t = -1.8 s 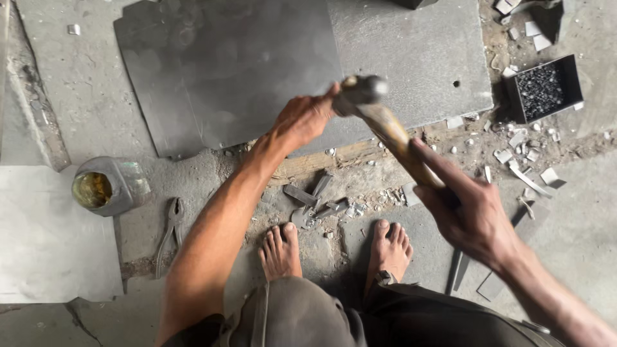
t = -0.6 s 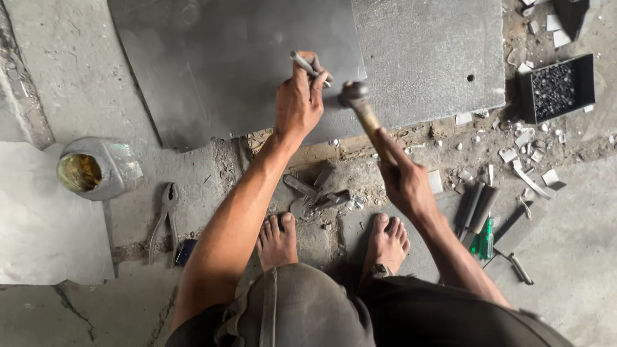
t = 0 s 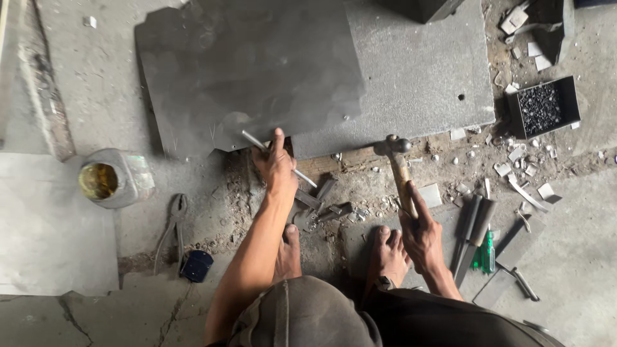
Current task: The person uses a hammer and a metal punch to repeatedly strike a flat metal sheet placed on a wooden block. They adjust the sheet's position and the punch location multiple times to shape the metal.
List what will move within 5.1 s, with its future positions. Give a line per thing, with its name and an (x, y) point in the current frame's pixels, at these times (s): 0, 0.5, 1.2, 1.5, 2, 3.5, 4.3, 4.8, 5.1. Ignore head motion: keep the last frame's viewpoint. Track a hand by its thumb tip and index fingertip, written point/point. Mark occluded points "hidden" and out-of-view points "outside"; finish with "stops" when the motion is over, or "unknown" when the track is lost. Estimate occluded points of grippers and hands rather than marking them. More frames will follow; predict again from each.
ball-peen hammer with wooden handle: (401, 178) (398, 179) (397, 183) (398, 182) (399, 184) (423, 195) (423, 195) (419, 176) (415, 182)
thin steel punch: (279, 159) (221, 95) (243, 113) (268, 100) (277, 101) (283, 123) (298, 130) (300, 131) (301, 136)
dark grey notched metal sheet: (251, 72) (308, 50) (325, 58) (345, 55) (342, 57) (350, 19) outside (365, 13) (360, 19)
rectangular steel block: (439, 9) (439, 9) (439, 9) (439, 9) (439, 9) (439, 9) outside (510, 28) (510, 28)
left hand: (278, 127)/(262, 131) (243, 92)/(224, 92) (259, 121)/(250, 119) (282, 111)/(271, 109) (289, 112)/(279, 111) (294, 129)/(282, 123) (298, 134)/(294, 112) (298, 141)/(293, 112) (298, 144)/(293, 117)
right hand: (402, 213)/(413, 184) (401, 215)/(412, 187) (399, 217)/(410, 188) (400, 216)/(411, 188) (399, 217)/(411, 189) (434, 87)/(457, 67) (475, 31)/(478, 21) (414, 167)/(421, 156) (409, 190)/(416, 176)

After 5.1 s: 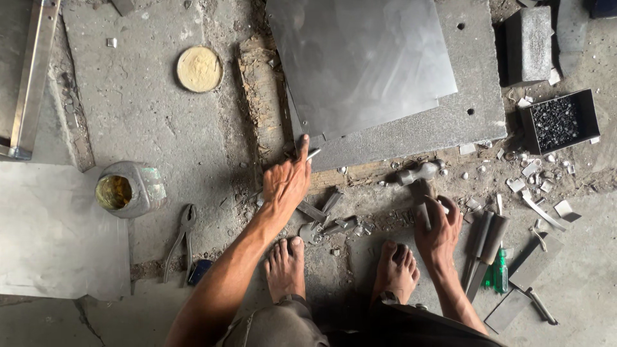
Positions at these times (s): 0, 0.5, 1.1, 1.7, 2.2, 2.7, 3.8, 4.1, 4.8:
ball-peen hammer with wooden handle: (427, 202) (430, 220) (427, 221) (578, 229) (553, 180) (444, 189) (452, 200) (417, 194) (361, 151)
thin steel punch: (308, 156) (284, 115) (294, 129) (362, 107) (356, 119) (325, 141) (370, 137) (299, 116) (285, 106)
dark grey notched metal sheet: (360, 50) (362, 61) (359, 68) (355, 73) stops
left hand: (305, 164)/(300, 138) (287, 120)/(290, 109) (287, 123)/(259, 116) (352, 111)/(360, 108) (348, 121)/(354, 122) (345, 147)/(352, 147) (367, 145)/(376, 143) (307, 116)/(312, 115) (289, 106)/(289, 102)
right hand: (420, 213)/(428, 199) (427, 238)/(437, 216) (432, 239)/(417, 230) (494, 258)/(514, 211) (457, 213)/(464, 207) (438, 227)/(453, 196) (441, 241)/(456, 212) (417, 232)/(431, 197) (369, 180)/(376, 164)

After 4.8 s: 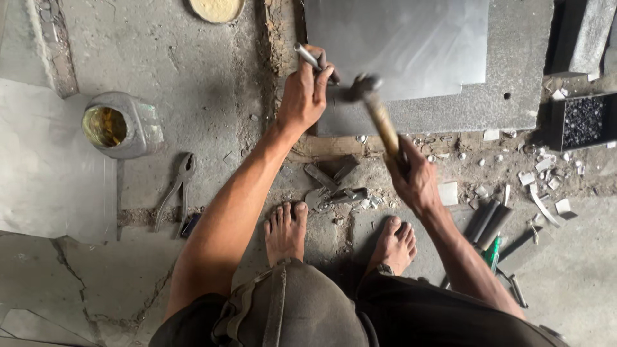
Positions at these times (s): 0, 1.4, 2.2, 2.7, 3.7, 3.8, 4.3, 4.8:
ball-peen hammer with wooden handle: (384, 127) (410, 172) (420, 126) (423, 140) (454, 178) (459, 178) outside (457, 132)
thin steel punch: (316, 64) (252, 76) (285, 83) (283, 83) (319, 84) (319, 83) (389, 84) (390, 93)
dark grey notched metal sheet: (395, 37) (364, 32) (343, 36) (342, 39) (341, 41) (342, 40) (361, 27) (361, 27)
left hand: (321, 65)/(322, 60) (273, 72)/(256, 73) (309, 83)/(291, 94) (309, 87)/(290, 95) (325, 73)/(304, 63) (325, 77)/(299, 64) (377, 90)/(379, 85) (383, 95)/(394, 81)
right hand: (391, 159)/(401, 143) (408, 205)/(421, 188) (418, 153)/(430, 135) (419, 172)/(434, 154) (445, 215)/(466, 194) (449, 216)/(468, 193) (532, 218)/(559, 171) (475, 196)/(488, 166)

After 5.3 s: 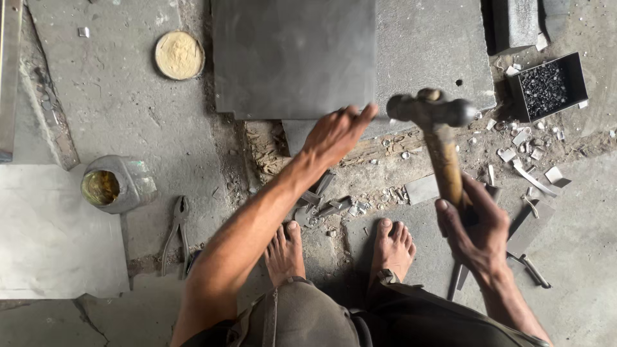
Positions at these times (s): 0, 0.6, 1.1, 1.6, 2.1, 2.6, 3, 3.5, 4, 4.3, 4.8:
ball-peen hammer with wooden handle: (444, 161) (392, 144) (399, 164) (401, 166) (402, 164) (402, 163) (405, 164) (431, 131) (404, 132) (429, 153) (398, 147)
thin steel punch: (371, 116) (313, 75) (262, 127) (259, 105) (240, 111) (285, 95) (278, 95) (348, 93) (332, 97) (324, 124) (289, 86)
dark grey notched metal sheet: (295, 48) (295, 48) (292, 48) (273, 47) (264, 55) (262, 57) (260, 57) (267, 52) stops
left hand: (354, 119)/(365, 112) (320, 80)/(318, 75) (276, 125)/(271, 125) (274, 105)/(272, 119) (262, 107)/(260, 117) (286, 91)/(266, 75) (284, 96)/(256, 83) (338, 98)/(344, 95) (324, 88)/(332, 83) (327, 132)/(336, 130) (300, 85)/(298, 78)
right hand: (439, 201)/(457, 168) (391, 173)/(406, 143) (399, 193)/(411, 175) (401, 197)/(412, 179) (400, 194)/(413, 178) (400, 194)/(413, 176) (407, 196)/(415, 175) (446, 185)/(452, 173) (422, 180)/(432, 144) (431, 197)/(443, 169) (401, 178)/(414, 148)

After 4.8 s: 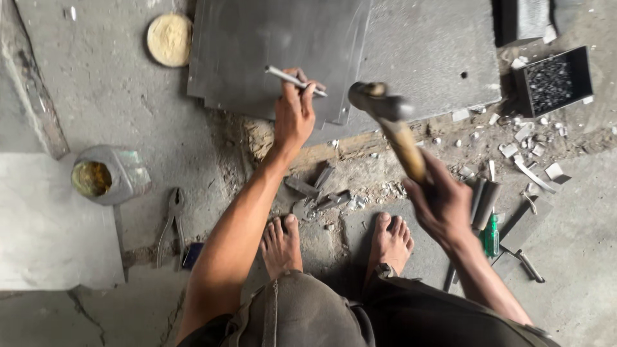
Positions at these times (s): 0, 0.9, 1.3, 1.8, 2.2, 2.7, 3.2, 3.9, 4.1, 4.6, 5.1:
ball-peen hammer with wooden handle: (405, 147) (407, 165) (404, 167) (404, 167) (408, 169) (407, 168) (406, 183) (438, 149) (502, 186) (441, 158) (420, 171)
thin steel punch: (296, 82) (257, 129) (233, 102) (270, 116) (251, 91) (252, 104) (281, 98) (347, 101) (342, 100) (309, 111) (302, 87)
dark grey notched metal sheet: (280, 50) (284, 50) (269, 37) (328, 38) (322, 39) (319, 43) (310, 51) (319, 55) stops
left hand: (307, 82)/(306, 74) (274, 125)/(269, 125) (258, 115)/(227, 97) (278, 122)/(276, 133) (269, 96)/(267, 99) (275, 108)/(274, 110) (291, 89)/(266, 76) (346, 100)/(357, 84) (339, 105)/(346, 102) (326, 105)/(328, 87) (318, 87)/(319, 81)
right hand: (407, 179)/(421, 149) (405, 195)/(416, 180) (404, 198)/(414, 182) (402, 197)/(415, 181) (404, 197)/(417, 181) (404, 198)/(416, 182) (408, 210)/(417, 187) (442, 198)/(450, 163) (462, 206)/(479, 163) (439, 200)/(453, 168) (417, 196)/(436, 163)

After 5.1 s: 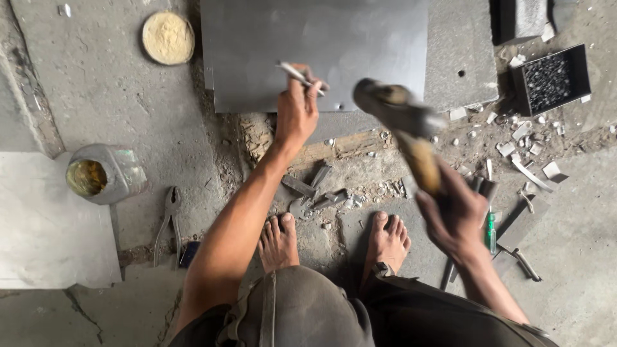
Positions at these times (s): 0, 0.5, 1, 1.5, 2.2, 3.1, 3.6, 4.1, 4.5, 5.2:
ball-peen hammer with wooden handle: (419, 159) (377, 135) (423, 199) (423, 196) (423, 196) (588, 198) (437, 125) (442, 160) (380, 128) (395, 120)
thin steel punch: (302, 78) (305, 78) (258, 126) (207, 97) (245, 82) (354, 85) (347, 91) (351, 103) (318, 57) (316, 59)
dark grey notched metal sheet: (314, 46) (314, 46) (321, 35) (292, 19) (267, 22) (260, 35) stops
left hand: (318, 79)/(320, 72) (315, 78)/(312, 72) (270, 111)/(265, 116) (216, 80)/(219, 91) (256, 75)/(251, 70) (343, 87)/(355, 81) (338, 93)/(348, 89) (367, 108)/(360, 111) (324, 67)/(324, 57) (327, 68)/(324, 57)
right hand: (417, 187)/(437, 153) (386, 165)/(392, 149) (431, 189)/(432, 189) (382, 88)/(382, 86) (377, 96)/(378, 89) (484, 214)/(496, 184) (427, 165)/(444, 133) (435, 197)/(455, 160) (388, 164)/(400, 131) (397, 152)/(412, 121)

